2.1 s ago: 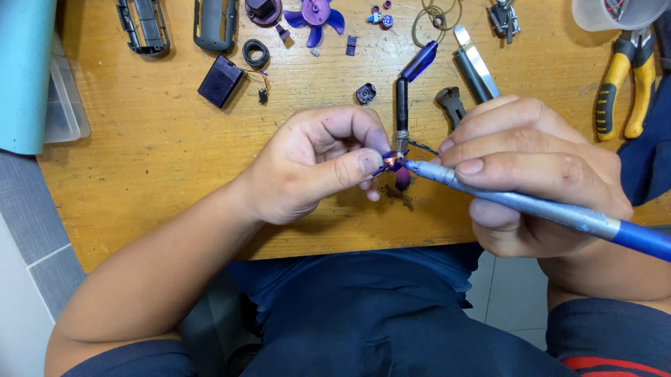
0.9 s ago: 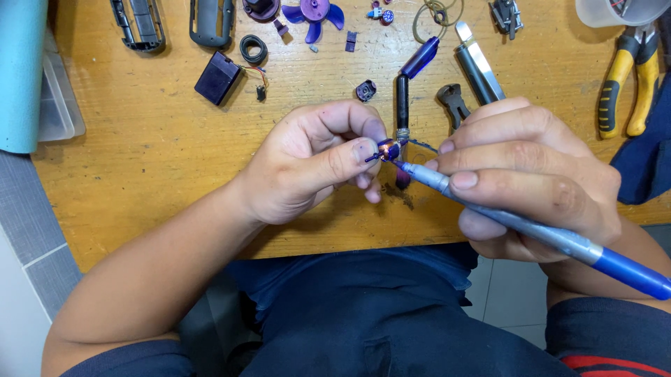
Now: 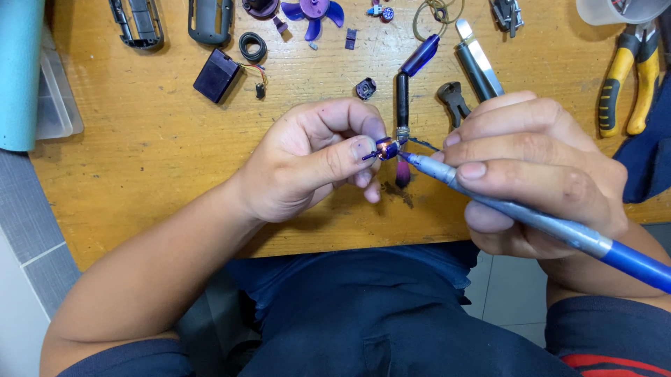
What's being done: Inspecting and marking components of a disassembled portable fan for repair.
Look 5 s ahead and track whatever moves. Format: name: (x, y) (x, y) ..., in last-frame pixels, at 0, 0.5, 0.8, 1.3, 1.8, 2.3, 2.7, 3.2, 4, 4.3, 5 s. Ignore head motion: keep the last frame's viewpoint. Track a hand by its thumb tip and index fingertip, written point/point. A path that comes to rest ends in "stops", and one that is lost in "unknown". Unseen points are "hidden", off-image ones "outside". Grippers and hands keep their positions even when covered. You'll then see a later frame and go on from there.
blue and silver marker pen: (539, 219) (537, 223) (530, 230) (544, 235) (550, 225) (544, 218) (543, 218) (541, 216) (540, 217) (536, 220) (530, 222)
small purple motor rotor with copper windings: (386, 149) (385, 148) (386, 148) (388, 155) (390, 165) (386, 165) (386, 163) (386, 165) (385, 161) (384, 158) (382, 153)
left hand: (368, 152)/(382, 145) (367, 150)/(380, 146) (368, 151)/(379, 146) (367, 157)/(383, 148) (374, 164)/(382, 154) (372, 163)/(378, 155) (370, 162)/(377, 152) (371, 163)/(378, 157) (369, 158)/(377, 151) (368, 156)/(377, 147) (366, 152)/(377, 144)
right hand: (474, 213)/(468, 172) (471, 218)/(464, 175) (464, 227)/(457, 180) (480, 233)/(476, 192) (474, 223)/(457, 185) (470, 212)/(453, 183) (470, 212)/(453, 183) (473, 206)/(456, 177) (471, 207)/(456, 183) (469, 212)/(454, 181) (462, 213)/(452, 180)

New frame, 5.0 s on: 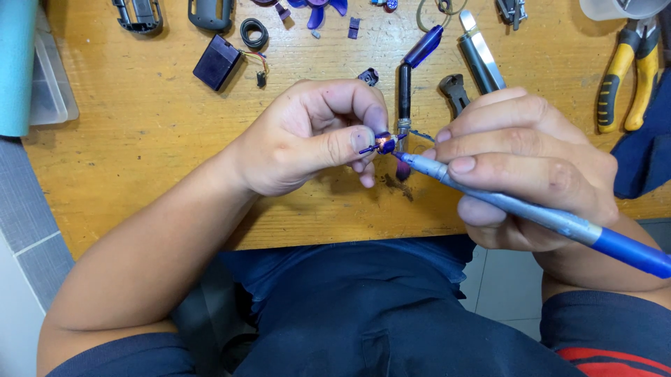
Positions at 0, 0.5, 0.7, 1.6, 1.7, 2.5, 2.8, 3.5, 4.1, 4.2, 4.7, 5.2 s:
blue and silver marker pen: (537, 213) (539, 214) (536, 216) (525, 219) (516, 216) (522, 205) (519, 207) (434, 166) (420, 159) stops
small purple motor rotor with copper windings: (385, 142) (387, 141) (387, 142) (389, 130) (390, 124) (390, 119) (390, 119) (352, 60) stops
left hand: (368, 141)/(379, 134) (368, 143)/(383, 133) (366, 144)/(382, 133) (369, 131)/(384, 124) (370, 128)/(383, 120) (369, 124)/(382, 116) (370, 124)/(383, 115) (340, 72)/(339, 85) stops
right hand: (467, 203)/(457, 170) (471, 212)/(464, 169) (469, 215)/(463, 170) (464, 215)/(465, 171) (457, 212)/(454, 166) (461, 193)/(460, 155) (460, 192)/(458, 158) (405, 145)/(401, 130) (400, 151)/(387, 126) (401, 147)/(388, 128) (402, 147)/(390, 126) (408, 145)/(392, 127)

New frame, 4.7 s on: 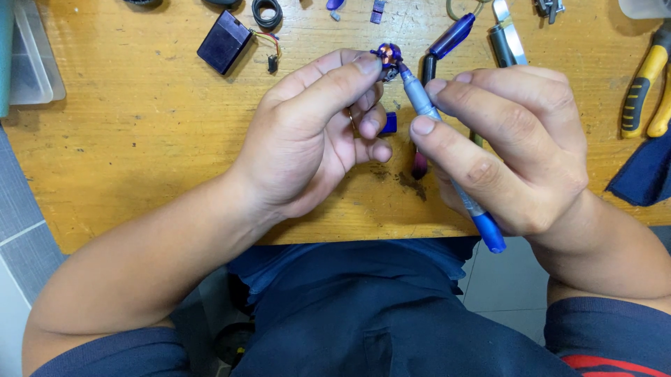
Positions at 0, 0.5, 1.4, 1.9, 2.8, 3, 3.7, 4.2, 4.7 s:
blue and silver marker pen: (451, 160) (453, 160) (452, 166) (460, 165) (595, 195) (584, 200) (572, 210) (571, 219) (570, 220)
small purple motor rotor with copper windings: (388, 53) (389, 52) (393, 59) (392, 59) (421, 126) (421, 148) (429, 150) stops
left hand: (371, 66)/(370, 81) (371, 66)/(372, 79) (377, 69)/(373, 87) (374, 76)/(375, 82) (404, 129)/(405, 120) (406, 152)/(404, 135) (413, 157)/(409, 136) (412, 153)/(412, 137) (413, 152)/(409, 136)
right hand: (431, 148)/(419, 125) (439, 146)/(421, 126) (431, 156)/(422, 130) (437, 150)/(427, 129) (583, 221)/(555, 165) (541, 203)/(542, 167) (518, 205)/(519, 169) (515, 212)/(511, 176) (511, 207)/(505, 173)

